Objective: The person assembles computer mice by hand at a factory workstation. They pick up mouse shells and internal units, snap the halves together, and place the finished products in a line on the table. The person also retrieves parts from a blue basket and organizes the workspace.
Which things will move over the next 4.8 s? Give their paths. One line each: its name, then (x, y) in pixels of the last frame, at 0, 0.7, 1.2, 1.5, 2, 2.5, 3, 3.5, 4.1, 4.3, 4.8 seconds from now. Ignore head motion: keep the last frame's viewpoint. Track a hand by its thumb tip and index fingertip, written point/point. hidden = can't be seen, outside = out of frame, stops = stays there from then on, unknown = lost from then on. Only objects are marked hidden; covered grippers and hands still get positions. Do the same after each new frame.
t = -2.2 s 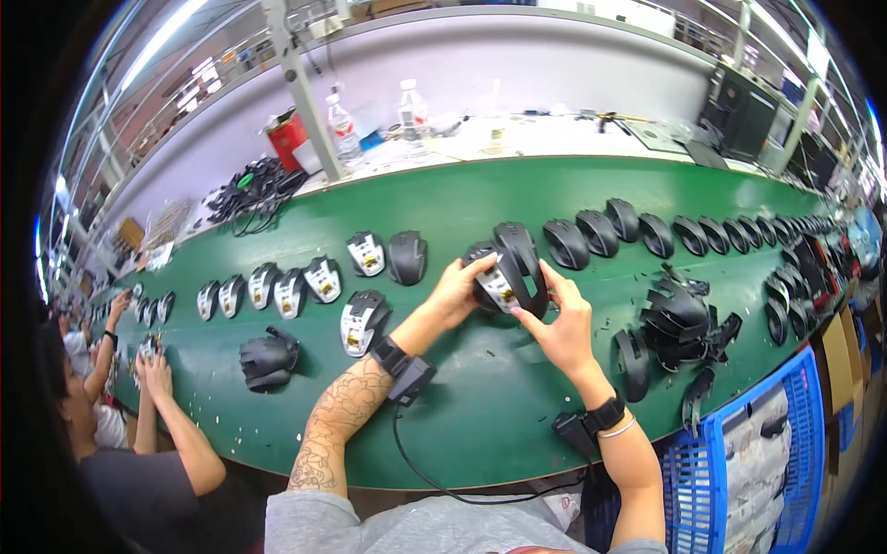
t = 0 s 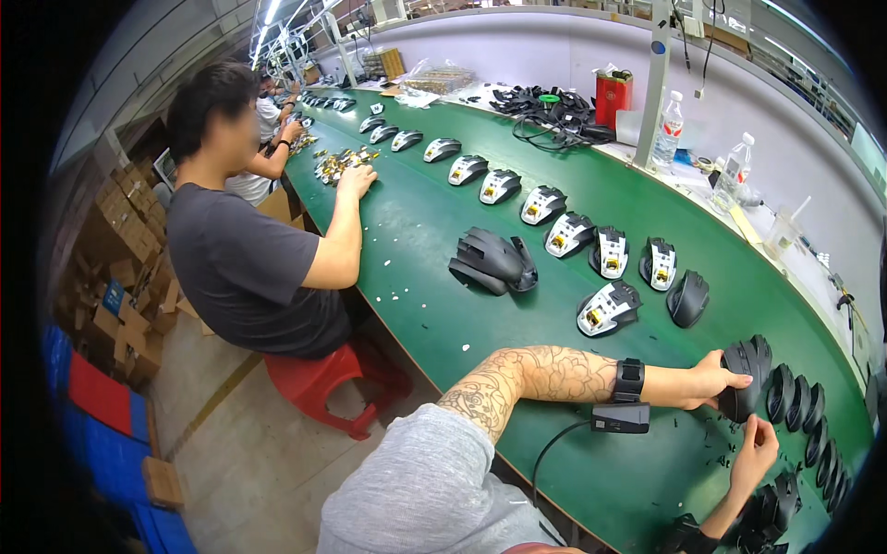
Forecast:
mouse body with white inner plate: (743, 379) (736, 339) (768, 366) stops
mouse body with white inner plate: (607, 307) (607, 307) (607, 307) (607, 307) (607, 307) (607, 307) (607, 307) (628, 306) (673, 368) (677, 378) (667, 377)
black mouse top shell: (747, 377) (738, 338) (768, 366) stops
black mouse top shell: hidden hidden (739, 477) (751, 441) (765, 429) (768, 416) (754, 408) (748, 412) (738, 407) (740, 405) (693, 394)
left hand: (748, 375)/(737, 359) (746, 338)/(734, 315) (748, 428)/(746, 420) (763, 419)/(755, 431) (776, 402)/(764, 422) (782, 386)/(765, 404) (647, 353)/(651, 288) (626, 334)/(617, 282) (661, 343)/(674, 354) (661, 357)/(670, 368) (658, 365)/(657, 361)
right hand: (754, 423)/(756, 427) (749, 493)/(766, 474) (737, 479)/(759, 450) (740, 450)/(768, 424) (753, 436)/(789, 413) (751, 431)/(789, 405) (743, 424)/(762, 402) (739, 429)/(753, 406) (723, 420)/(745, 402) (718, 420)/(749, 395) (672, 419)/(711, 389)

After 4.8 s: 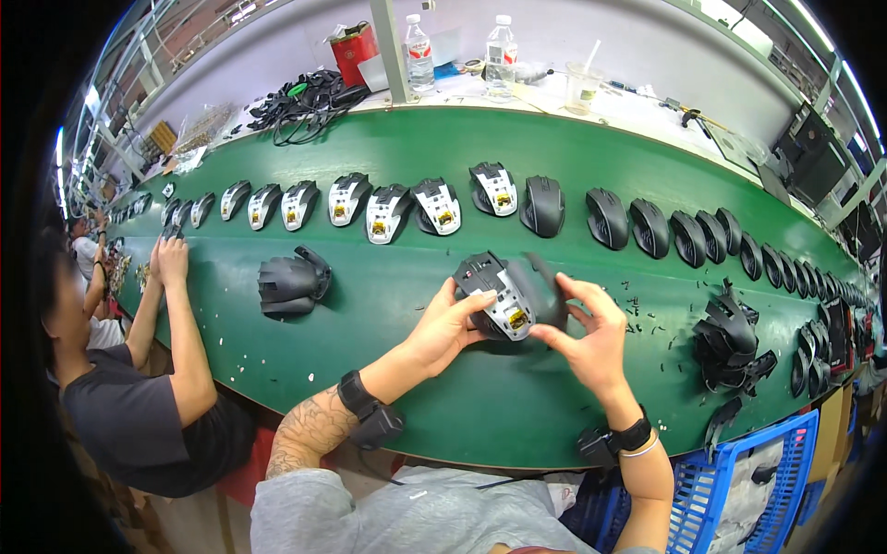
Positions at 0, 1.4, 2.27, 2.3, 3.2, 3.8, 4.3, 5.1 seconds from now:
mouse body with white inner plate: (496, 295) (446, 330) (450, 327) (451, 327) (482, 306) (639, 249) (631, 216) (625, 220)
black mouse top shell: (541, 292) (458, 320) (456, 321) (457, 321) (485, 303) (639, 246) (631, 216) (625, 220)
left hand: (484, 286)/(488, 279) (517, 313)/(487, 273) (483, 289)/(492, 276) (473, 280)/(494, 278) (506, 306)/(496, 284) (542, 206)/(532, 169) (512, 226)/(519, 201) (515, 230)/(523, 203)
right hand: (534, 328)/(560, 276) (519, 338)/(540, 285) (548, 318)/(546, 326) (546, 318)/(545, 325) (521, 341)/(544, 284) (612, 269)/(643, 250) (607, 223)/(636, 204) (730, 312)/(731, 294)

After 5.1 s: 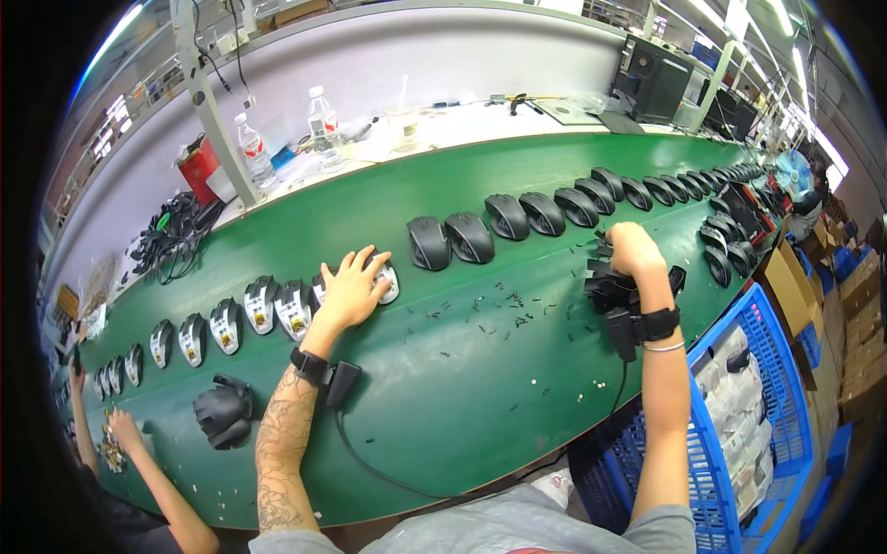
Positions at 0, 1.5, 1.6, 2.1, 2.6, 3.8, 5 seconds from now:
mouse body with white inner plate: (383, 278) (383, 278) (383, 278) (402, 253) (407, 259) (438, 287) (428, 283)
black mouse top shell: hidden (445, 264) (443, 273) (457, 278) (455, 260) (451, 271) (429, 279)
left hand: (388, 283)/(386, 256) (396, 257)/(369, 246) (398, 263)/(363, 255) (417, 240)/(405, 224) (416, 248)/(408, 232) (431, 253)/(439, 250) (444, 284)/(414, 253)
right hand: (618, 257)/(612, 241) (461, 296)/(446, 248) (460, 300)/(442, 260) (472, 294)/(452, 262) (465, 289)/(462, 243) (460, 291)/(461, 249) (436, 313)/(447, 258)

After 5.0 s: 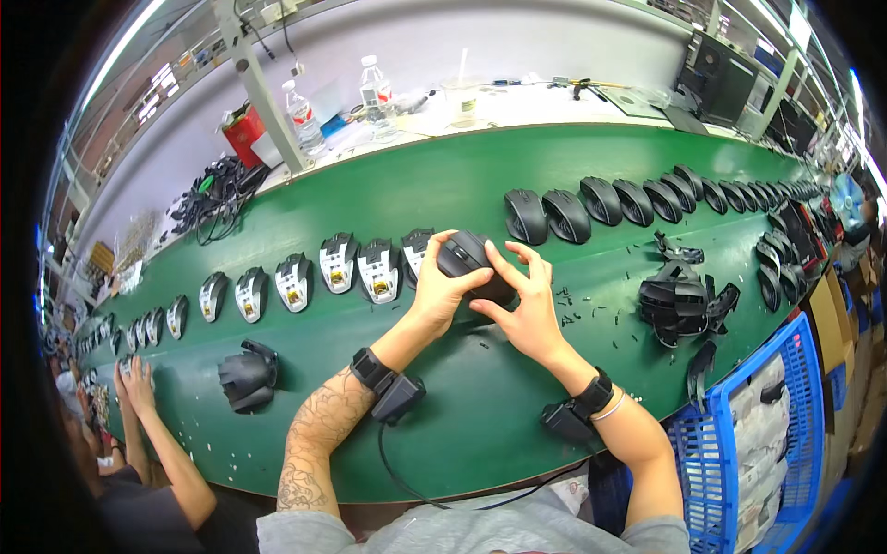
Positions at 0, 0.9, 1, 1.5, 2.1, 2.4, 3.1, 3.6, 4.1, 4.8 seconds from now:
mouse body with white inner plate: (474, 269) (465, 263) (475, 264) (473, 236) (516, 228) (523, 225) (537, 220) stops
black mouse top shell: (475, 265) (466, 257) (476, 258) (474, 232) (516, 227) (523, 225) (537, 220) stops
black mouse top shell: hidden hidden hidden hidden hidden hidden hidden hidden (693, 281) (587, 229)
left hand: (490, 272)/(462, 235) (434, 232)/(461, 238) (449, 234)/(476, 242) (481, 214)/(492, 221) (515, 219)/(502, 186) (545, 255)/(548, 207) (632, 293)/(637, 252) (692, 317)/(703, 287) (681, 306)/(695, 262) (575, 210)/(584, 228)
right hand: (478, 301)/(497, 244) (510, 255)/(500, 275) (519, 248)/(507, 276) (549, 393)/(537, 359) (489, 453)/(479, 438) (476, 457)/(470, 446) (475, 377)/(473, 358) (631, 262)/(628, 243) (713, 300)/(719, 242) (587, 260)/(597, 207)

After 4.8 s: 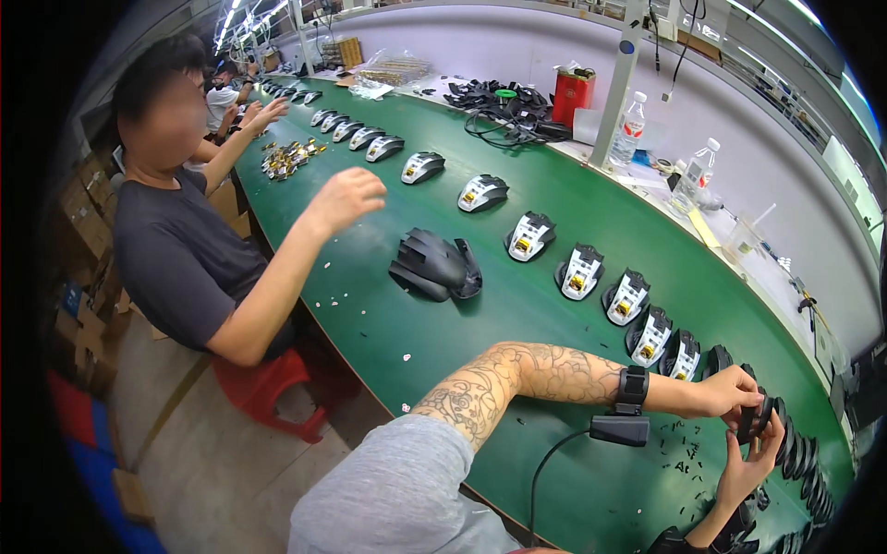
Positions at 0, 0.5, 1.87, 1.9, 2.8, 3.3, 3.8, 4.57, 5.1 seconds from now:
mouse body with white inner plate: (682, 356) (682, 356) (697, 385) (699, 390) (714, 398) (713, 404) (717, 380) (749, 387) (749, 387)
black mouse top shell: (753, 418) (751, 428) (746, 424) (746, 424) (724, 399) (720, 403) (720, 379) (749, 387) (749, 387)
black mouse top shell: hidden hidden hidden hidden hidden hidden hidden (739, 444) (709, 423)
left hand: (760, 400)/(752, 416) (737, 395)/(733, 374) (707, 348)/(704, 360) (706, 351)/(704, 364) (705, 408)/(707, 370) (703, 361)/(707, 374) (712, 359)/(709, 362) (740, 410)/(733, 422) (720, 400)/(709, 412)
right hand: (731, 438)/(769, 410) (728, 437)/(759, 415) (694, 430)/(739, 411) (693, 430)/(735, 413) (706, 424)/(700, 412) (709, 424)/(695, 420) (730, 478)/(745, 469) (743, 453)/(765, 436) (695, 436)/(739, 412)

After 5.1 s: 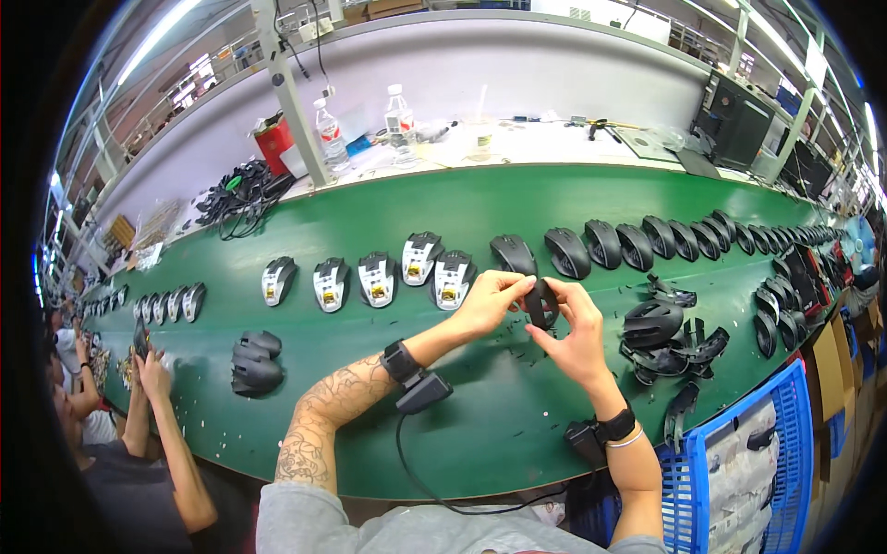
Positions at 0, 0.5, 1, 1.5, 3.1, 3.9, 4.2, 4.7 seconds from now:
mouse body with white inner plate: (452, 278) (452, 278) (484, 269) (506, 249) (543, 281) (527, 289) (477, 272) (444, 292)
black mouse top shell: (541, 303) (546, 294) (541, 293) (566, 284) (508, 290) (509, 291) (486, 273) (501, 267)
left hand: (533, 279)/(538, 293) (423, 257)/(423, 254) (490, 276)/(466, 246) (471, 246)/(488, 246) (513, 294)/(508, 272) (497, 274)/(511, 281) (487, 260)/(486, 261) (510, 267)/(488, 228)
right hand: (535, 325)/(555, 275) (540, 315)/(550, 280) (535, 319)/(540, 287) (551, 306)/(579, 263) (550, 302)/(540, 311) (610, 304)/(609, 287) (649, 329)/(643, 304) (667, 324)/(660, 307)

